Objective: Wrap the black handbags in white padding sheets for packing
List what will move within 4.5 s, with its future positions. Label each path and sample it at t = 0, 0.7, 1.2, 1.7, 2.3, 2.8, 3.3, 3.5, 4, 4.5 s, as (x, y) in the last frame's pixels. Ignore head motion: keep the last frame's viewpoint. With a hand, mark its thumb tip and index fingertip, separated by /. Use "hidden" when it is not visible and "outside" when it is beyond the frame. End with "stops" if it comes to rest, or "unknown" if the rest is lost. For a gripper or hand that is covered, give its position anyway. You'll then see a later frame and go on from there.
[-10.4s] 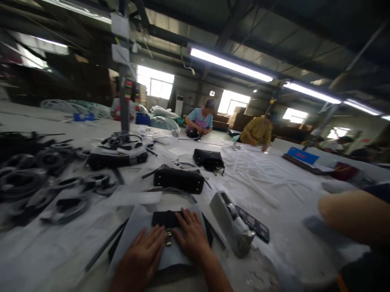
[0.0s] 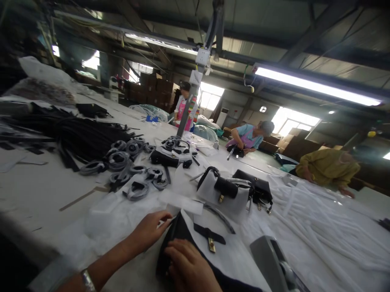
black handbag with gold clasp: (198, 250) (183, 245) (183, 241) (187, 242) (192, 251) (206, 243) (195, 246) (191, 245) (186, 243) (187, 249)
white padding sheet: (229, 255) (203, 221) (203, 220) (205, 221) (206, 244) (194, 254) (185, 253) (184, 248) (185, 248) (181, 253)
left hand: (173, 221)/(174, 220) (155, 226)/(168, 219) (162, 237)/(174, 232) (175, 229)/(172, 225) (183, 226)/(180, 218) (186, 238)/(185, 223) (180, 240)/(183, 227) (179, 239)/(182, 226) (163, 217)/(171, 213) (173, 216)/(178, 216)
right hand: (169, 273)/(159, 250) (191, 242)/(188, 229) unknown

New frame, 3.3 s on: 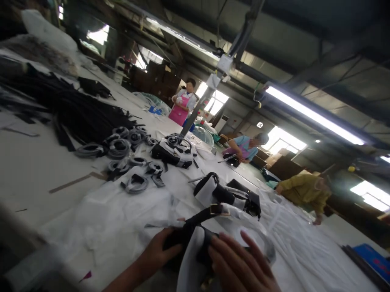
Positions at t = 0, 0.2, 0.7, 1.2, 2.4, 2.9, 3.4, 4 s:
black handbag with gold clasp: (198, 253) (194, 250) (188, 247) (186, 253) (187, 255) (196, 256) (199, 256) (208, 257)
white padding sheet: (191, 260) (190, 255) (190, 254) (184, 258) (183, 266) (183, 265) (186, 267) (197, 260)
left hand: (182, 244)/(183, 230) (181, 242)/(183, 229) (168, 217)/(173, 214) (178, 218)/(180, 218) (152, 212)/(154, 212) (192, 235)/(193, 220) (189, 234)/(193, 219) (202, 235)/(209, 229)
right hand: (218, 268)/(208, 254) (210, 219)/(204, 204) (210, 223)/(204, 215) (184, 231)/(187, 225) (174, 229)/(176, 223) (180, 197)/(177, 206) (208, 176)/(201, 180) (230, 216)/(222, 211)

